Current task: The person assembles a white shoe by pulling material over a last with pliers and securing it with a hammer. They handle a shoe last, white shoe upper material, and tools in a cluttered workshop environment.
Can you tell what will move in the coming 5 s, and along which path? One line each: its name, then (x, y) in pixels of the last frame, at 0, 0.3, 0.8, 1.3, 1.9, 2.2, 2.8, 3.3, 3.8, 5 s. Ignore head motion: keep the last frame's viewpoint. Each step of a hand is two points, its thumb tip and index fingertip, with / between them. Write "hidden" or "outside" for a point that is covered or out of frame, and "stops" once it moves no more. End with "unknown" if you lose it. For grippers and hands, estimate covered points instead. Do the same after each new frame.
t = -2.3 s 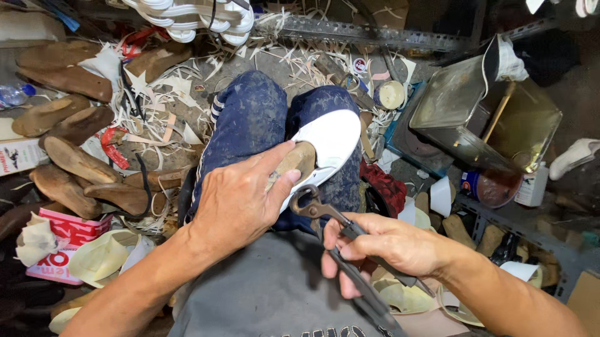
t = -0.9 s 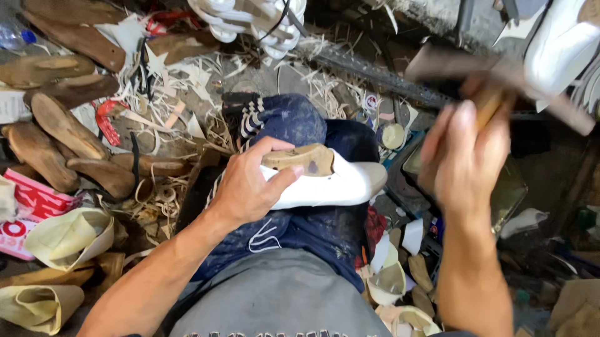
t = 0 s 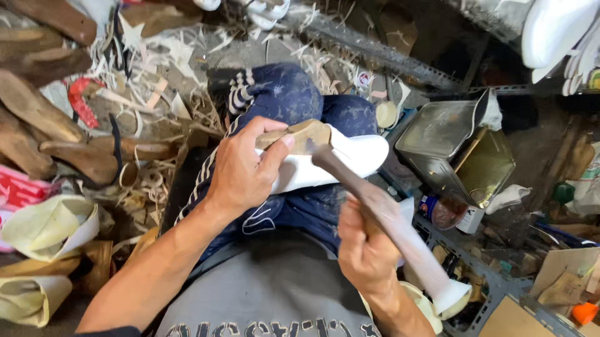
white shoe on wooden last: (319, 157) (316, 158) (317, 155) (312, 153) (313, 141) (311, 137) (314, 137) (316, 135) (312, 150) (313, 148)
cobbler's hammer with wooden handle: (384, 215) (382, 219) (404, 213) (375, 197) (397, 206) (390, 193) (339, 181) (367, 187) (397, 180) (375, 206)
left hand: (287, 141)/(284, 132) (283, 139)/(283, 131) (284, 135)/(284, 130) (268, 130)/(280, 135) (287, 123)/(279, 111) (288, 117)/(280, 108) (286, 113)/(282, 109) (287, 111)/(282, 109) (297, 152)/(277, 118) (291, 142)/(276, 118)
right hand: (341, 211)/(334, 180) (345, 212)/(345, 196) (360, 207)/(347, 181) (338, 205)/(333, 190) (368, 206)/(353, 209) (348, 182)/(354, 178) (311, 182)/(326, 172) (344, 181)/(355, 178) (365, 172)/(372, 171) (348, 184)/(353, 171)

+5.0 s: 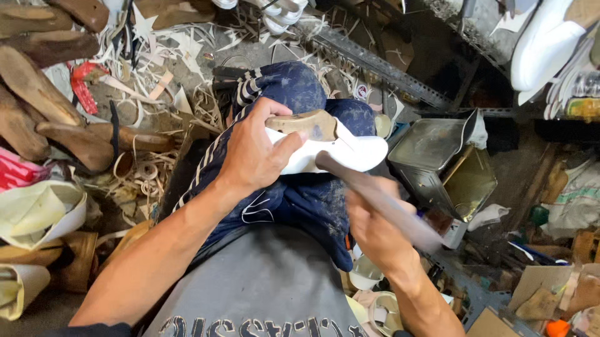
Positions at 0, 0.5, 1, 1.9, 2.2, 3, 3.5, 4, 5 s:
white shoe on wooden last: (321, 144) (323, 148) (324, 151) (332, 149) (340, 136) (343, 132) (342, 130) (342, 124) (336, 129)
cobbler's hammer with wooden handle: (377, 201) (399, 205) (419, 203) (430, 218) (441, 197) (420, 179) (413, 193) (421, 209) (401, 189)
left hand: (302, 137)/(287, 114) (302, 140)/(288, 116) (302, 145)/(286, 120) (332, 188)/(310, 136) (334, 152)/(319, 127) (333, 151)/(315, 126) (329, 145)/(313, 124) (322, 141)/(311, 123) (312, 136)/(324, 130)
right hand: (352, 179)/(357, 168) (362, 183)/(354, 193) (362, 187)/(363, 181) (412, 217)/(401, 210) (425, 200)/(412, 195) (398, 173)/(389, 158) (388, 191)/(388, 172) (392, 201)/(384, 183) (385, 182)/(380, 186)

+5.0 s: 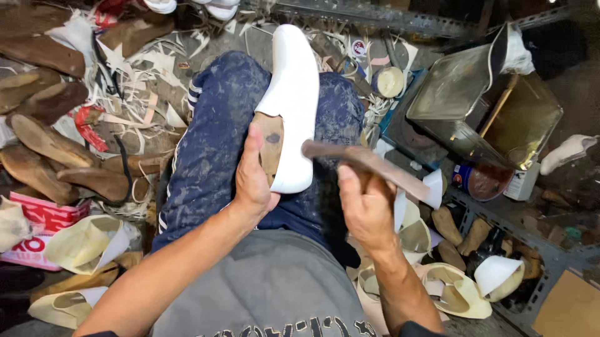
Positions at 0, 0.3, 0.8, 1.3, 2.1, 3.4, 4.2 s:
white shoe on wooden last: (288, 112) (292, 111) (292, 108) (286, 111) (288, 124) (244, 204) (257, 150)
cobbler's hammer with wooden handle: (368, 168) (384, 154) (355, 170) (338, 218) (386, 157) (382, 185) (308, 166)
left hand: (256, 129)/(277, 116) (258, 127)/(280, 117) (264, 127)/(273, 111) (264, 129)/(265, 109) (255, 124)/(278, 113) (238, 218)/(250, 192) (163, 105)/(252, 110)
right hand: (345, 165)/(345, 169) (369, 150)/(353, 171) (330, 171)/(332, 160) (329, 214)/(330, 208) (360, 163)/(349, 183) (365, 192)/(363, 177) (282, 178)/(290, 166)

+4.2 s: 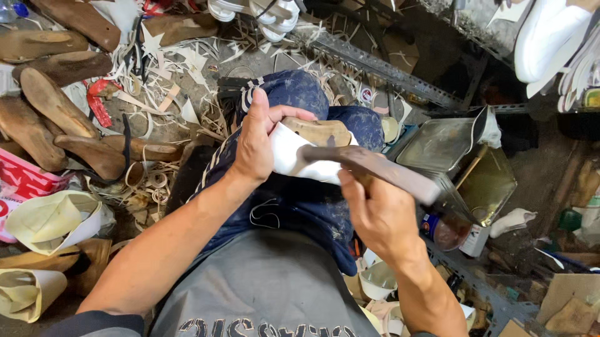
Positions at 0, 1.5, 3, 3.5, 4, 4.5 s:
white shoe on wooden last: (317, 150) (324, 159) (330, 168) (327, 169) stops
cobbler's hammer with wooden handle: (367, 168) (359, 232) hidden (350, 253) stops
left hand: (259, 94)/(316, 117) (259, 99)/(299, 123) (306, 155)/(310, 135) (307, 190)/(308, 176) (311, 180)/(309, 174) (304, 189)/(307, 184)
right hand: (345, 174)/(350, 167) (350, 234)/(348, 247) (319, 192)/(333, 169) (309, 184)/(321, 176) (307, 187)/(317, 170) (304, 185)/(313, 185)

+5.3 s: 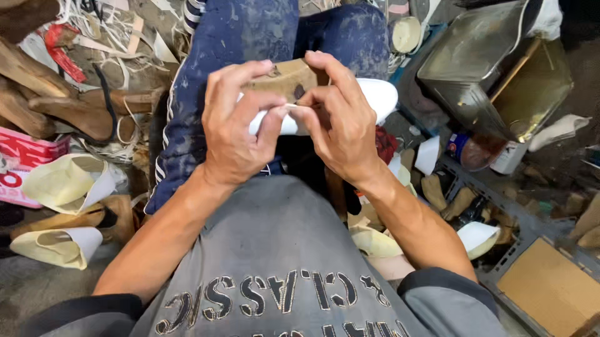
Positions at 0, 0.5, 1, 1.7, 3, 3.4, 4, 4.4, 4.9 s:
white shoe on wooden last: (305, 95) (308, 106) (307, 95) (304, 87) (303, 78) (307, 91) (319, 89) (319, 89) (332, 87)
cobbler's hammer with wooden handle: (330, 176) (326, 164) (345, 142) (328, 156) (449, 235) (269, 162) (398, 119) (447, 75) (357, 158)
left hand: (278, 111)/(272, 99) (275, 87)/(265, 49) (274, 75)/(265, 35) (272, 63)/(258, 24) (269, 115)/(214, 24) (261, 119)/(219, 29) (323, 117)/(319, 76) (324, 121)/(318, 83) (331, 87)/(326, 62)
right hand: (304, 108)/(308, 110) (316, 187)/(335, 180) (327, 151)/(314, 113) (305, 151)/(319, 136) (398, 245)/(379, 212) (267, 162)/(267, 144) (397, 119)/(388, 88) (426, 83)/(422, 52) (345, 156)/(361, 140)

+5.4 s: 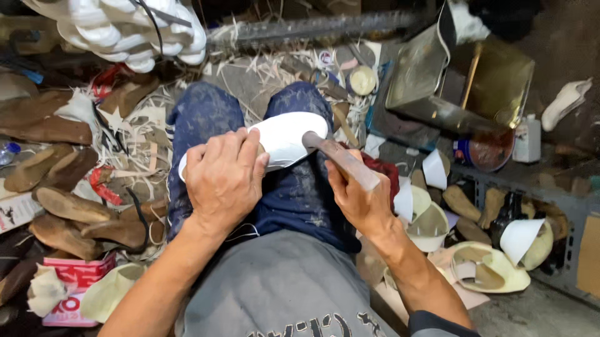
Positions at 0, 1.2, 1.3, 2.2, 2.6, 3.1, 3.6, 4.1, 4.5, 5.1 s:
white shoe on wooden last: (265, 147) (269, 143) (267, 140) (248, 147) (234, 128) (244, 138) (242, 141) (241, 144) (240, 142) (235, 143)
cobbler's hammer with wooden handle: (341, 161) (354, 91) (391, 82) outside outside stops
left hand: (267, 153)/(256, 131) (280, 160)/(262, 134) (279, 156)/(259, 129) (245, 156)/(242, 137) (191, 101)/(236, 91) (188, 122)/(247, 111) (185, 125)/(247, 115) (188, 125)/(246, 113) (204, 121)/(241, 110) (184, 119)/(238, 105)
right hand: (336, 159)/(338, 144) (348, 112)/(356, 110) (372, 100)/(360, 103) outside (309, 26)/outside (327, 96)/(333, 84) (329, 96)/(333, 84) (277, 172)/(281, 145) (254, 197)/(254, 187) (330, 142)/(344, 117)

